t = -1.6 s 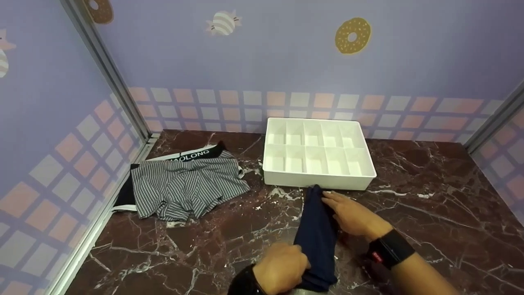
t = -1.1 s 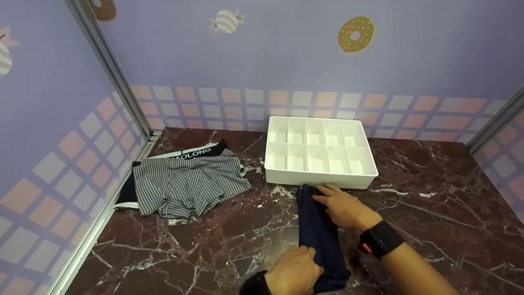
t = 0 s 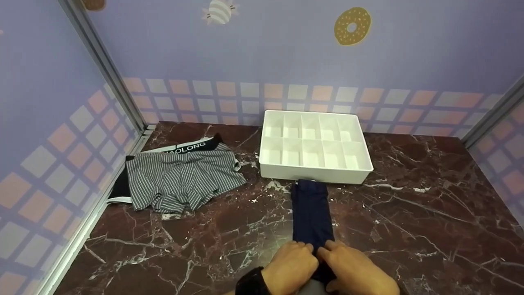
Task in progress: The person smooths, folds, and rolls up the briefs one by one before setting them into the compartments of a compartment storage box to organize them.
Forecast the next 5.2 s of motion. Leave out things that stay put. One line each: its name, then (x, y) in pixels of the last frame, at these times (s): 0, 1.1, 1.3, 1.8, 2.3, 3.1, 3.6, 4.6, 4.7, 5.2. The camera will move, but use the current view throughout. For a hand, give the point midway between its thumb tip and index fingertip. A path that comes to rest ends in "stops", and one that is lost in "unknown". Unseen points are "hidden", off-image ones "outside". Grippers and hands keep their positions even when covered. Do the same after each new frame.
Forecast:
left hand: (304, 262) (302, 259) (299, 254) (303, 245) (302, 247) (296, 240) (302, 245) (301, 236) (302, 236) (300, 249)
right hand: (322, 270) (323, 254) (321, 257) (318, 250) (319, 243) (315, 251) (315, 242) (314, 247) (316, 247) (319, 254)

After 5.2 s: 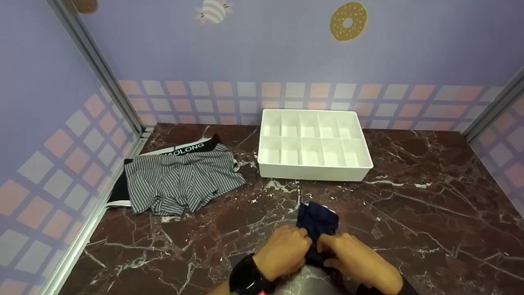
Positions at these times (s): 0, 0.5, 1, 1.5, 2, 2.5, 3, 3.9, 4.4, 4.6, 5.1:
navy blue briefs: (317, 229) (312, 232) (310, 232) (309, 231) (313, 235) (312, 244) (314, 247) (315, 242) (322, 249) (322, 247) (320, 230)
left hand: (301, 248) (301, 254) (302, 252) (300, 241) (297, 248) (301, 249) (300, 244) (307, 236) (306, 239) (304, 243) (316, 230)
right hand: (320, 254) (318, 255) (318, 250) (313, 248) (315, 252) (312, 253) (315, 245) (316, 236) (319, 236) (321, 230) (323, 222)

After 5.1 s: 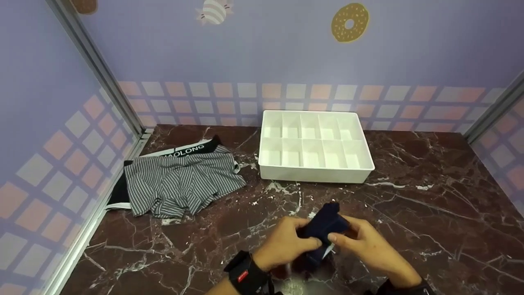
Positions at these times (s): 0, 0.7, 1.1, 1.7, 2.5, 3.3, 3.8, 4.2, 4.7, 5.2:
navy blue briefs: (322, 234) (327, 225) (344, 173) (333, 152) (327, 152) (332, 157) stops
gray striped briefs: (183, 183) (183, 183) (183, 183) (183, 183) (183, 183) (183, 183) (183, 183) (183, 183) (183, 183) (198, 196)
black briefs with white trim: (172, 156) (172, 156) (172, 156) (172, 156) (172, 156) (172, 156) (172, 156) (172, 156) (172, 156) (185, 165)
left hand: (318, 233) (318, 235) (308, 234) (308, 237) (305, 235) (266, 199) (174, 177) (154, 194) (143, 193) (154, 197)
right hand: (325, 225) (325, 211) (339, 168) (334, 147) (329, 150) (297, 154) (239, 183) (240, 185) (237, 188) (253, 212)

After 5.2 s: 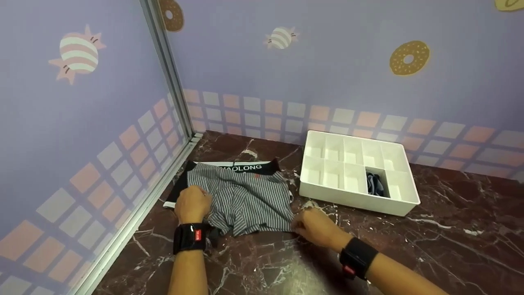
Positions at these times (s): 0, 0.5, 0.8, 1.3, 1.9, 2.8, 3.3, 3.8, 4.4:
gray striped briefs: (242, 200) (252, 204) (265, 216) (309, 241) (335, 266) (324, 268) (341, 270) (364, 274) (368, 273)
black briefs with white trim: (233, 170) (239, 173) (236, 179) (250, 191) (253, 204) (253, 204) (242, 196) stops
left hand: (203, 195) (207, 171) (218, 174) (261, 207) (291, 246) (275, 212) (270, 206) (326, 251) (314, 280)
right hand: (291, 225) (300, 213) (323, 223) (371, 254) (402, 288) (344, 256) (370, 265) (392, 266) (402, 263)

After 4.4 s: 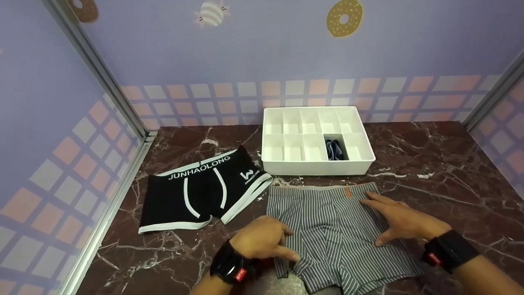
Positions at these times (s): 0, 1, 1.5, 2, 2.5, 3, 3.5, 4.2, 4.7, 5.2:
gray striped briefs: (332, 236) (334, 234) (332, 233) (327, 232) (328, 233) (332, 232) (331, 233) (326, 235) (322, 235) (318, 234)
left hand: (285, 254) (279, 255) (274, 257) (290, 214) (288, 216) (286, 238) unknown
right hand: (365, 218) (360, 214) (359, 213) (354, 230) (358, 236) (362, 211) (359, 213) (340, 249) (294, 193) (271, 182)

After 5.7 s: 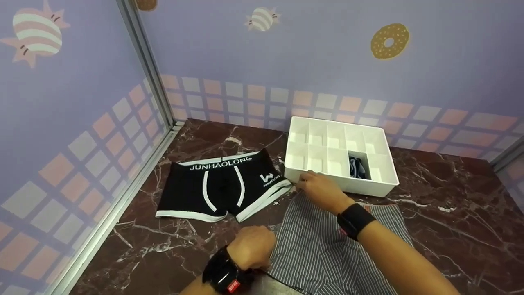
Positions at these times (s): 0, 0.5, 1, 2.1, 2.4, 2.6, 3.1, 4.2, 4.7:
gray striped briefs: (333, 248) (341, 250) (349, 251) (374, 255) (383, 255) (386, 255) (387, 243) (389, 244) (384, 245)
left hand: (262, 256) (276, 257) (290, 259) (354, 264) (373, 268) (381, 269) (406, 274) unknown
right hand: (297, 186) (303, 183) (315, 181) (346, 180) (362, 180) (368, 187) (384, 189) (409, 273) (414, 284)

